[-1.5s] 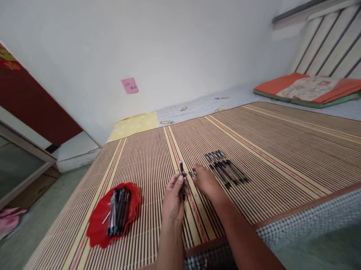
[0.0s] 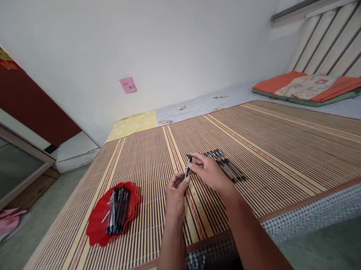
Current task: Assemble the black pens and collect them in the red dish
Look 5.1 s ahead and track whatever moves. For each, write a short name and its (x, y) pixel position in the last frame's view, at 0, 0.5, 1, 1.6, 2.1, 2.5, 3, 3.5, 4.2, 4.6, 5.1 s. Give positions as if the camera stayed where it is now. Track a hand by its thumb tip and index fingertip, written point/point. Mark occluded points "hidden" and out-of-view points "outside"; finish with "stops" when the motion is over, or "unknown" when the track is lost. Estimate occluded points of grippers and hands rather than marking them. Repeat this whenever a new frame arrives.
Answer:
black pen: (187, 174) (188, 172) (180, 170) (108, 204) (114, 207) hidden hidden hidden hidden hidden hidden
black pen cap: (190, 161) (190, 163) (182, 163) (108, 193) (116, 196) hidden hidden hidden hidden hidden hidden
black pen barrel: (221, 176) (221, 176) (221, 176) (221, 176) (221, 176) (221, 176) (221, 176) (218, 173) (217, 172) (208, 180) (188, 182)
left hand: (190, 177)/(186, 178) (191, 178)/(186, 180) (182, 176)/(183, 176) (115, 201)/(110, 205) (121, 201)/(114, 207) (114, 193)/(109, 202) (170, 178)/(170, 180) (162, 180)/(163, 180) (170, 178)/(170, 179) (171, 177)/(171, 180) (182, 178)/(180, 181)
right hand: (189, 164)/(185, 156) (188, 165)/(192, 171) (183, 172)/(182, 173) (188, 170)/(187, 171) (189, 170)/(188, 171) (205, 155)/(201, 156) (224, 152)/(220, 153) (219, 175)/(220, 177) (218, 174)/(219, 174) (213, 174)/(216, 175) (193, 186)/(197, 188)

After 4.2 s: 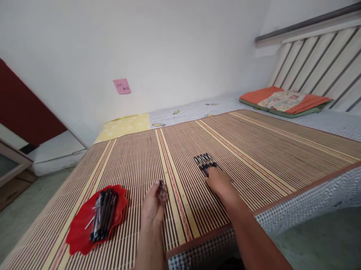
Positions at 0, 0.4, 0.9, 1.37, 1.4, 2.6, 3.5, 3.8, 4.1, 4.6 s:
black pen barrel: (205, 175) (197, 183) (178, 185) (165, 188) (167, 187) (175, 186) (184, 189) stops
thin black pen refill: hidden hidden (201, 177) (201, 177) (200, 177) (187, 175) (207, 157) stops
left hand: (161, 181)/(160, 182) (162, 180)/(162, 183) (172, 181)/(171, 184) (171, 179)/(172, 181) (171, 179)/(173, 181) (187, 186)/(184, 187) (187, 181)/(193, 181) (188, 182)/(194, 182) stops
right hand: (207, 178)/(208, 177) (202, 177)/(205, 179) (183, 189)/(186, 191) (196, 175)/(197, 175) (198, 175)/(199, 176) (191, 163)/(189, 165) (218, 147)/(218, 148) (214, 148)/(213, 150) stops

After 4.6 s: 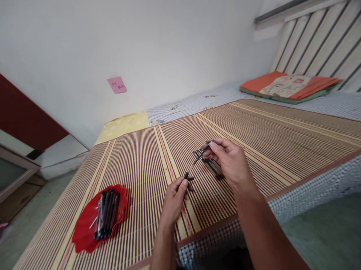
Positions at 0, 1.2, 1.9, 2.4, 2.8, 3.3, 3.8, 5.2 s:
thin black pen refill: (202, 154) (185, 166) hidden hidden hidden hidden hidden hidden
left hand: (189, 178)/(195, 177) (187, 180)/(191, 176) (189, 181)/(194, 179) (189, 183)/(194, 180) (190, 182)/(194, 179) (189, 182)/(194, 179) (190, 182)/(194, 179) (183, 179)/(182, 176)
right hand: (209, 142)/(208, 144) (190, 160)/(184, 159) (188, 157)/(187, 162) (187, 160)/(188, 163) (187, 162)/(186, 163) (188, 161)/(189, 164) (188, 159)/(189, 164) (175, 171)/(178, 174)

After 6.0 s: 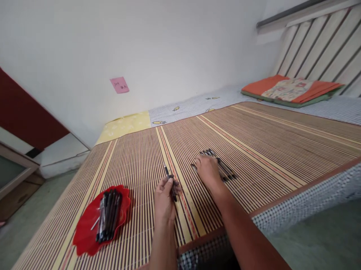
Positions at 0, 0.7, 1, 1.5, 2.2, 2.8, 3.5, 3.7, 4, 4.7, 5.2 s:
black pen barrel: (170, 184) (177, 184) (182, 181) (182, 181) (180, 179) (113, 210) (101, 219) (100, 220) (99, 220) (98, 218) (104, 220)
black pen cap: (195, 167) (189, 162) (189, 156) (187, 159) (181, 166) (114, 188) (101, 202) (100, 203) (101, 203) (99, 201) (105, 205)
left hand: (176, 178)/(172, 177) (179, 177)/(180, 178) (184, 178)/(185, 179) (185, 179)/(185, 180) (186, 181)/(183, 181) (117, 200)/(116, 198) (99, 212)/(101, 212) (97, 214)/(100, 213) (100, 216)/(100, 214) (102, 212)/(99, 210) (102, 207)/(101, 207)
right hand: (197, 160)/(196, 161) (188, 162)/(188, 158) (189, 157)/(188, 151) (186, 162)/(185, 158) (181, 171)/(181, 170) (188, 165)/(187, 165) (188, 169)/(186, 168) (188, 168)/(186, 169) (189, 168)/(187, 168) (188, 169)/(187, 169) (194, 164)/(192, 165)

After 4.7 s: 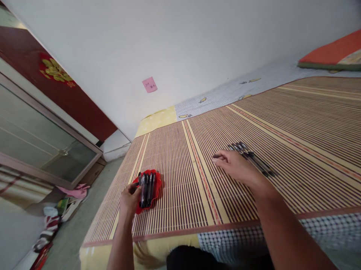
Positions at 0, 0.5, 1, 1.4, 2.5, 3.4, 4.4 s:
black pen barrel: (246, 165) (246, 165) (246, 165) (244, 163) (193, 167) (195, 167) (198, 166)
thin black pen refill: hidden hidden hidden hidden hidden (235, 164) (210, 156)
left hand: (142, 186)/(140, 185) (142, 181)/(141, 182) (177, 162)/(177, 161) (184, 165)/(184, 166) (200, 164)/(201, 166) (200, 164)/(201, 167) (207, 165)/(207, 165)
right hand: (212, 159)/(212, 160) (219, 155)/(217, 155) (251, 145)/(245, 145) (247, 165)/(248, 166) (236, 160)/(233, 160) (239, 167)/(240, 168) (209, 161)/(211, 162)

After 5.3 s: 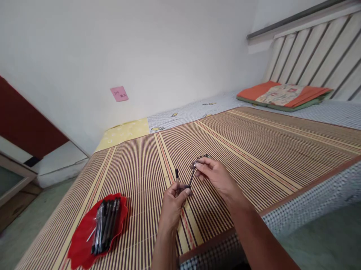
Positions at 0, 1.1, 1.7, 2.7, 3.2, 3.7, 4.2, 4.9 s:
black pen barrel: (179, 185) (187, 188) (189, 192) (189, 196) (187, 191) (188, 188) (188, 187) (192, 187)
thin black pen refill: (192, 177) (208, 159) (203, 169) (190, 172) hidden hidden hidden hidden
left hand: (192, 188)/(187, 189) (190, 185)/(197, 186) (194, 187)/(201, 189) (190, 187)/(197, 191) (191, 184)/(195, 186) (191, 181)/(193, 182) (191, 183)/(192, 190) (194, 187)/(199, 192)
right hand: (194, 164)/(193, 166) (219, 147)/(218, 148) (212, 154)/(210, 154) (189, 174)/(185, 176) (183, 174)/(188, 181) (182, 173)/(183, 172) (183, 172)/(184, 178) (196, 163)/(190, 164)

